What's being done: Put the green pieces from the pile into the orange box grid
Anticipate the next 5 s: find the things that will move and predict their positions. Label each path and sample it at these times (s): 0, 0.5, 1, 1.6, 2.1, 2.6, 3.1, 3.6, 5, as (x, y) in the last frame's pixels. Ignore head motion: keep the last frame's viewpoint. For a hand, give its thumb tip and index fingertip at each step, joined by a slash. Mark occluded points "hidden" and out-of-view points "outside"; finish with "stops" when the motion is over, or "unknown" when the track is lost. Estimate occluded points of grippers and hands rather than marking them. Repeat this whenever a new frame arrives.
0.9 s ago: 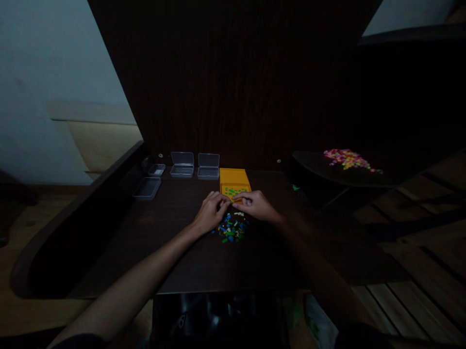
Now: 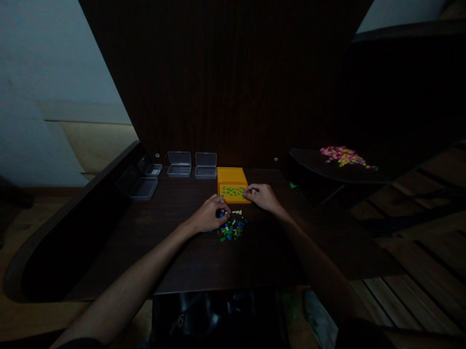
small green piece: hidden hidden hidden (227, 219) (228, 221) (228, 220) (231, 200) (228, 195) hidden
left hand: (228, 215)/(230, 216) (225, 221)/(229, 223) (221, 214)/(227, 217) (219, 211)/(225, 213) (217, 207)/(223, 209) (214, 198)/(218, 199) stops
right hand: (244, 194)/(243, 195) (241, 197)/(239, 196) (233, 215)/(232, 215) (231, 223)/(226, 222) (233, 223)/(228, 221) (231, 222)/(229, 222) (233, 204)/(231, 203) (230, 197)/(227, 195) (242, 206)/(237, 206)

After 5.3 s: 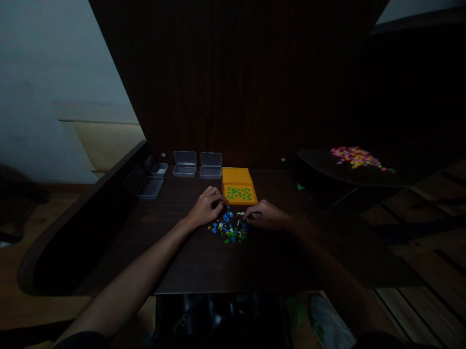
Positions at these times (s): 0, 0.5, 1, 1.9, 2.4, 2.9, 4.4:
small green piece: hidden (244, 221) (245, 221) (244, 218) (243, 205) (241, 196) hidden
small green piece: hidden hidden (238, 225) (240, 213) (231, 197) (224, 193) (228, 195)
left hand: (223, 202)/(227, 204) (240, 226)/(243, 228) (239, 224)/(243, 225) (241, 212)/(239, 216) (234, 197)/(232, 201) (228, 193)/(225, 195) (230, 198)/(228, 196)
right hand: (249, 222)/(244, 222) (248, 224)/(246, 226) (248, 223)/(246, 225) (246, 222)/(244, 224) (244, 209)/(244, 211) (242, 198)/(242, 200) (230, 197)/(228, 197)

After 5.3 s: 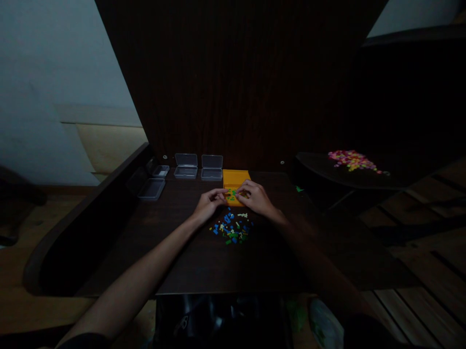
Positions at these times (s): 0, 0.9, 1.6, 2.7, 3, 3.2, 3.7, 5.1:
small green piece: hidden hidden (246, 226) (249, 216) (250, 207) (252, 204) (252, 194) (242, 191)
small green piece: hidden hidden hidden (239, 220) (237, 212) (237, 208) (229, 201) (229, 201)
left hand: (226, 201)/(229, 193) (223, 203)/(229, 196) (238, 229)/(243, 228) (239, 222)/(241, 225) (237, 214)/(239, 216) (237, 210)/(238, 212) (228, 201)/(229, 203) (229, 202)/(230, 204)
right hand: (237, 195)/(236, 195) (239, 200)/(236, 199) (251, 231)/(247, 232) (249, 219)/(249, 219) (251, 210)/(251, 209) (252, 208)/(251, 207) (252, 196)/(254, 193) (246, 191)/(242, 192)

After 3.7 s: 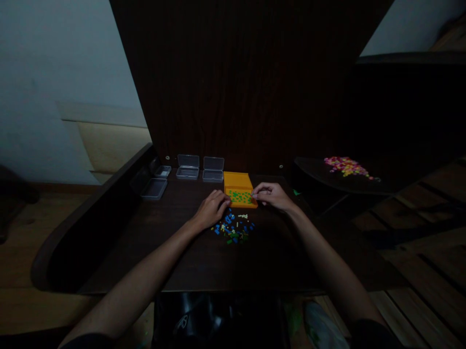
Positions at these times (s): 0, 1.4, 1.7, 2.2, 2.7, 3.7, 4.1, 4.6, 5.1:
small green piece: (253, 196) (242, 193) (243, 195) (243, 195) hidden hidden hidden hidden hidden
small green piece: (230, 202) (229, 202) (230, 202) (230, 201) (229, 199) (237, 196) (244, 195) stops
right hand: (252, 197)/(254, 195) (245, 193)/(242, 194) (246, 196)/(243, 197) (245, 195)/(242, 196) (248, 194)/(244, 194) (240, 197)/(237, 197) (246, 197)/(244, 197) stops

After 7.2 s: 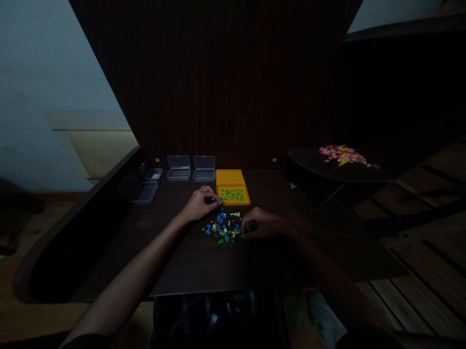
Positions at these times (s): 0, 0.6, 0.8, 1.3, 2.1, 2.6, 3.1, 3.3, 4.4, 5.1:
small green piece: (242, 236) (244, 238) (244, 236) (243, 231) (239, 211) (239, 203) (232, 197) (232, 196) hidden hidden
small green piece: hidden hidden hidden hidden hidden hidden hidden hidden (222, 199) (233, 197)
left hand: (221, 203)/(221, 203) (220, 200)/(224, 202) (220, 200)/(223, 202) (223, 198)/(225, 198) (240, 218)/(236, 208) (226, 203)/(224, 197) (218, 197)/(215, 191) (218, 198)/(215, 191) (222, 202)/(218, 193) (221, 197)/(219, 194)
right hand: (244, 239)/(244, 237) (247, 241)/(244, 238) (247, 239)/(244, 238) (245, 233)/(243, 233) (239, 215)/(239, 212) (238, 206)/(238, 203) (234, 197)/(231, 198) (234, 197)/(229, 199) (223, 199)/(221, 198) (237, 199)/(232, 200)

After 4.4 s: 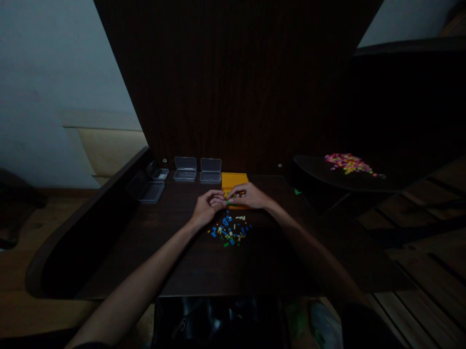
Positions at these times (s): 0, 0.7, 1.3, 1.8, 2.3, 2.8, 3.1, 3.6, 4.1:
small green piece: (228, 202) (238, 200) hidden hidden hidden hidden hidden hidden hidden
green rectangular piece: (226, 245) (226, 245) (226, 245) (226, 245) (246, 202) (245, 202) hidden hidden hidden
left hand: (228, 204)/(224, 196) (227, 200)/(225, 197) (226, 207)/(228, 206) (220, 234)/(225, 233) (224, 229)/(232, 227) stops
right hand: (229, 202)/(227, 201) (242, 202)/(237, 204) (239, 210)/(236, 211) (229, 247)/(226, 248) (245, 201)/(244, 205) (247, 203)/(246, 206) (249, 203)/(245, 205) stops

